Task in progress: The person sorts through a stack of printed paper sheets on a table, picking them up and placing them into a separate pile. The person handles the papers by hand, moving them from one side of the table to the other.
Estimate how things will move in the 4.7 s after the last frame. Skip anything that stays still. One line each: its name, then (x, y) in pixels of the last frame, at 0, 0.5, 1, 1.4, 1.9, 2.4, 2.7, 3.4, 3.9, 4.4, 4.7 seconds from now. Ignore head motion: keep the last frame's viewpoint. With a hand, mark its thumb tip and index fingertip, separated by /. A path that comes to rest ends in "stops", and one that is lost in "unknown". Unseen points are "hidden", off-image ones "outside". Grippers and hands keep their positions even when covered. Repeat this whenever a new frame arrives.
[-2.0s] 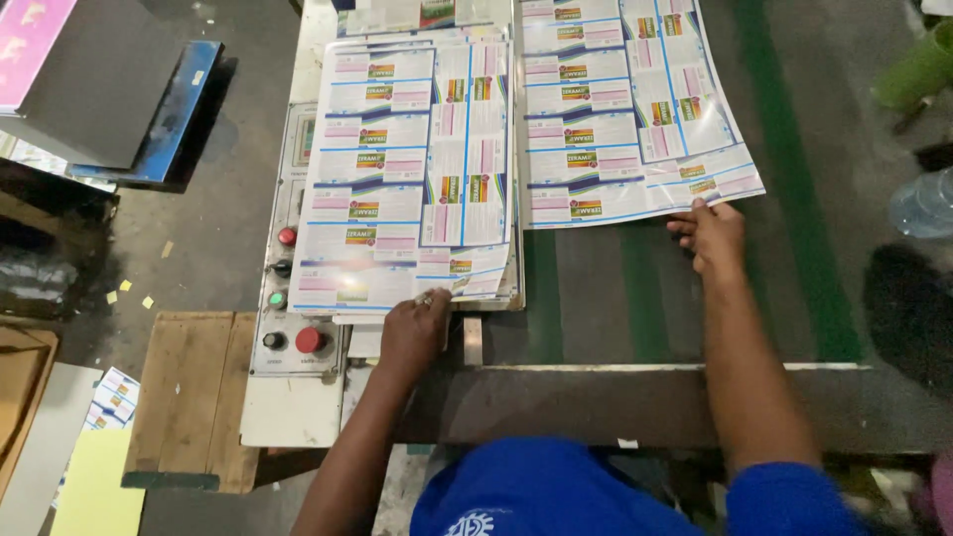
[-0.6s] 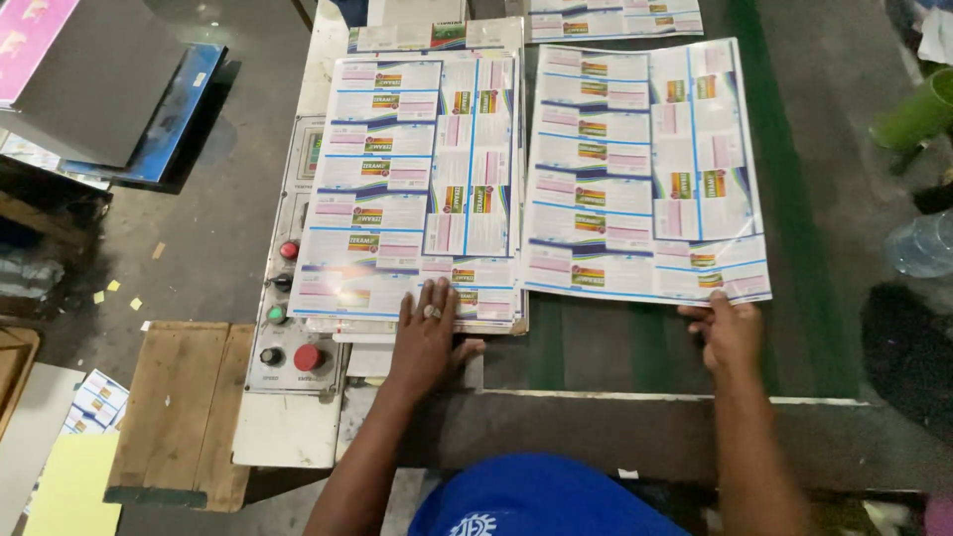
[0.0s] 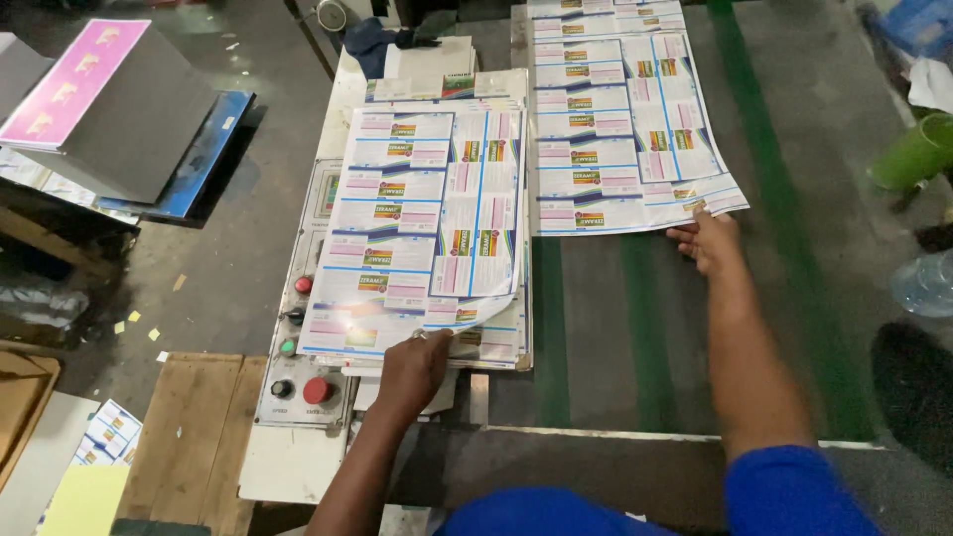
printed label sheet: (420, 226) (504, 243) (645, 260) (636, 214) (654, 173) (654, 173) (654, 173) (654, 173) hidden hidden hidden
printed label sheet: hidden (355, 219) (355, 219) (417, 247) (472, 313) (610, 326) (683, 329) (681, 233) stops
printed label sheet: hidden hidden hidden hidden (424, 269) (424, 269) (424, 269) (437, 316) (569, 396) (737, 415) (723, 445)
left hand: (443, 351)/(450, 340) (564, 386)/(571, 360) (468, 382)/(446, 338) (441, 373)/(448, 359) (529, 415)/(538, 396) (485, 382)/(461, 339) (462, 381)/(449, 348) (448, 381)/(454, 369) (568, 463)/(571, 428) (482, 393)/(461, 350) (457, 383)/(460, 374)
right hand: (698, 208)/(688, 208) (573, 376)/(561, 365) (739, 373)/(738, 368) (710, 294)/(707, 287) (579, 398)/(571, 376) (705, 413)/(701, 405) (770, 438)/(767, 426) (712, 346)/(723, 331) (640, 434)/(630, 422) (810, 502)/(810, 487) (776, 472)/(767, 457)

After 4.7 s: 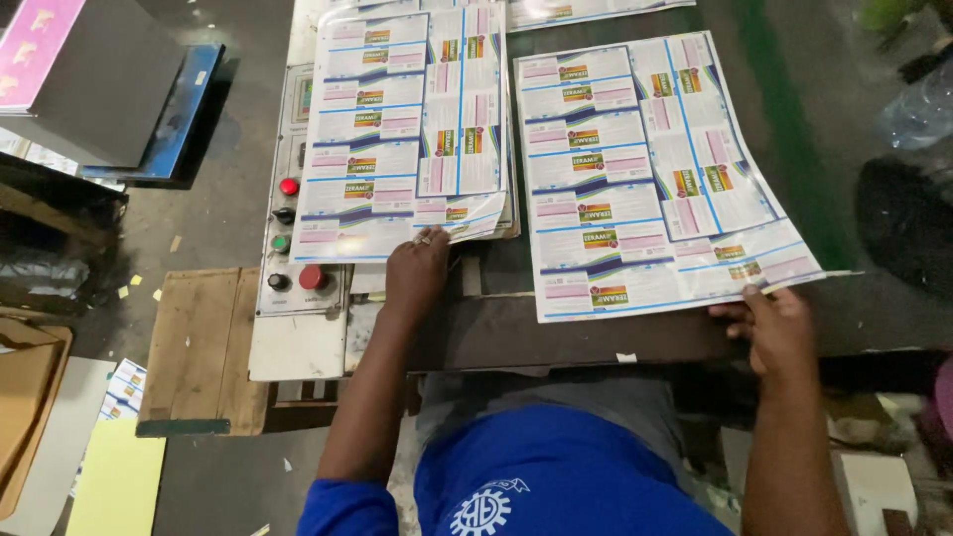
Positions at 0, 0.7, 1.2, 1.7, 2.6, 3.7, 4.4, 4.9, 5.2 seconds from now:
printed label sheet: (655, 176) (547, 38) (547, 38) (547, 38) (547, 38) hidden hidden hidden hidden
printed label sheet: (405, 131) (381, 170) (586, 198) (652, 209) (552, 0) (552, 0) (552, 0) hidden hidden
printed label sheet: hidden (308, 123) (308, 123) (308, 123) (431, 203) (654, 201) (584, 10) stops
printed label sheet: hidden hidden hidden hidden (315, 130) (384, 124) (406, 186) (518, 205) (628, 211)
left hand: (440, 246)/(442, 239) (519, 299)/(523, 277) (470, 255)/(450, 221) (438, 249)/(419, 213) (522, 308)/(522, 279) (408, 236)/(409, 227) (454, 291)/(457, 270) (537, 296)/(537, 275) (464, 252)/(429, 208)
right hand: (747, 288)/(740, 280) (593, 301)/(585, 278) (714, 293)/(715, 283) (764, 317)/(765, 307) (605, 301)/(599, 278) (783, 323)/(779, 309) (694, 239)/(702, 222) (635, 298)/(624, 291) (746, 315)/(743, 302)

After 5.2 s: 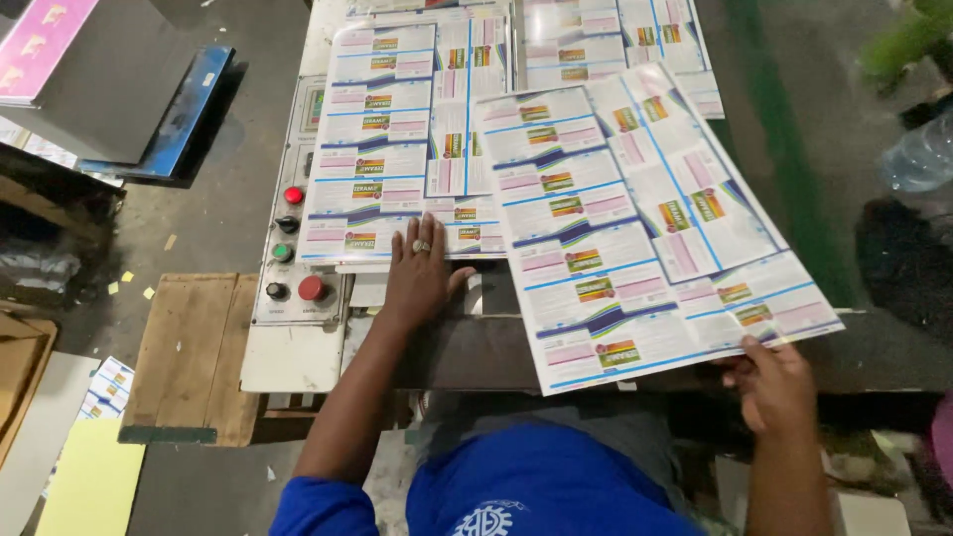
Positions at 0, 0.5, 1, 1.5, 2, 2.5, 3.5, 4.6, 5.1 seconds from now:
printed label sheet: (643, 226) (660, 212) (625, 121) (625, 121) (625, 121) (625, 121) hidden hidden hidden
printed label sheet: (405, 137) (411, 152) (412, 201) (523, 225) (672, 232) (645, 194) (605, 87) (605, 87) hidden
printed label sheet: hidden hidden (389, 45) (389, 45) (389, 45) (420, 165) (577, 234) (638, 178) (586, 65)
printed label sheet: hidden hidden hidden hidden hidden hidden (381, 131) (421, 185) (489, 230)
left hand: (469, 265)/(435, 220) (429, 248)/(428, 240) (443, 295)/(444, 283) (558, 331)/(552, 295) (451, 270)/(431, 235) (434, 259)/(435, 260) (484, 254)/(473, 226) (441, 282)/(439, 273) (573, 362)/(570, 325)
right hand: (746, 339)/(743, 325) (752, 329)/(746, 317) (706, 267)/(713, 252) (631, 319)/(620, 311) (771, 356)/(768, 345) (725, 297)/(718, 287) (710, 331)/(703, 323) (733, 290)/(730, 287) (596, 338)/(586, 334)

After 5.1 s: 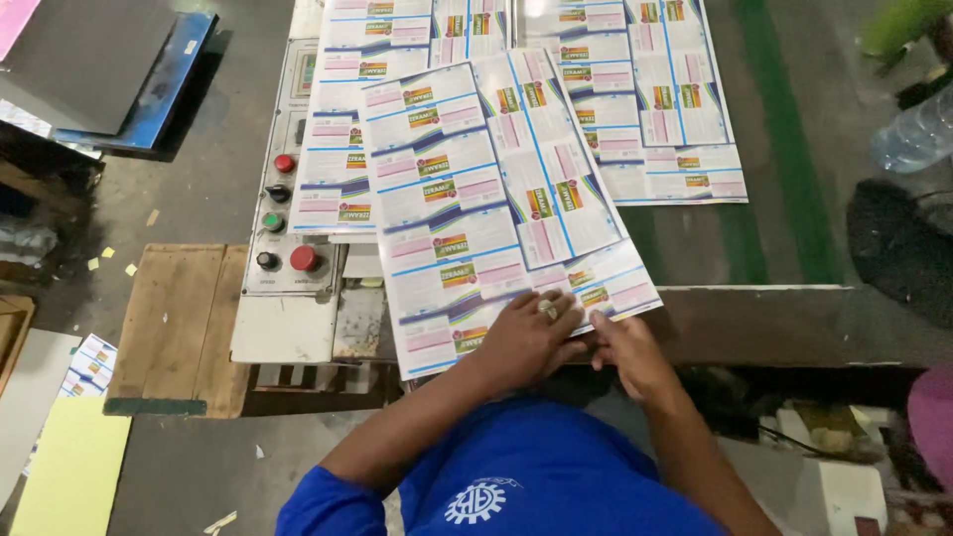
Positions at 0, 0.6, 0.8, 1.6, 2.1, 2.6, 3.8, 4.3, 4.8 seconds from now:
printed label sheet: (497, 205) (642, 220) (679, 217) (643, 138) (658, 73) (658, 73) (658, 73) hidden hidden
printed label sheet: (350, 104) (350, 104) (350, 104) (400, 159) (476, 185) (596, 190) (636, 122) outside outside
printed label sheet: hidden hidden hidden (341, 156) (341, 156) (341, 156) (422, 167) (415, 127) outside
left hand: (577, 342)/(575, 306) (460, 246)/(435, 203) (436, 242)/(436, 218) (412, 241)/(411, 236) (564, 328)/(569, 299) (485, 306)/(467, 253) (441, 274)/(443, 256) (478, 283)/(489, 256) (474, 263)/(482, 235)
right hand: (599, 321)/(588, 317) (754, 337)/(752, 327) (780, 349)/(777, 336) (717, 250)/(714, 246) (589, 321)/(577, 305) (723, 310)/(720, 299) (722, 211)/(714, 208) (611, 193)/(640, 157) (590, 166)/(601, 135)

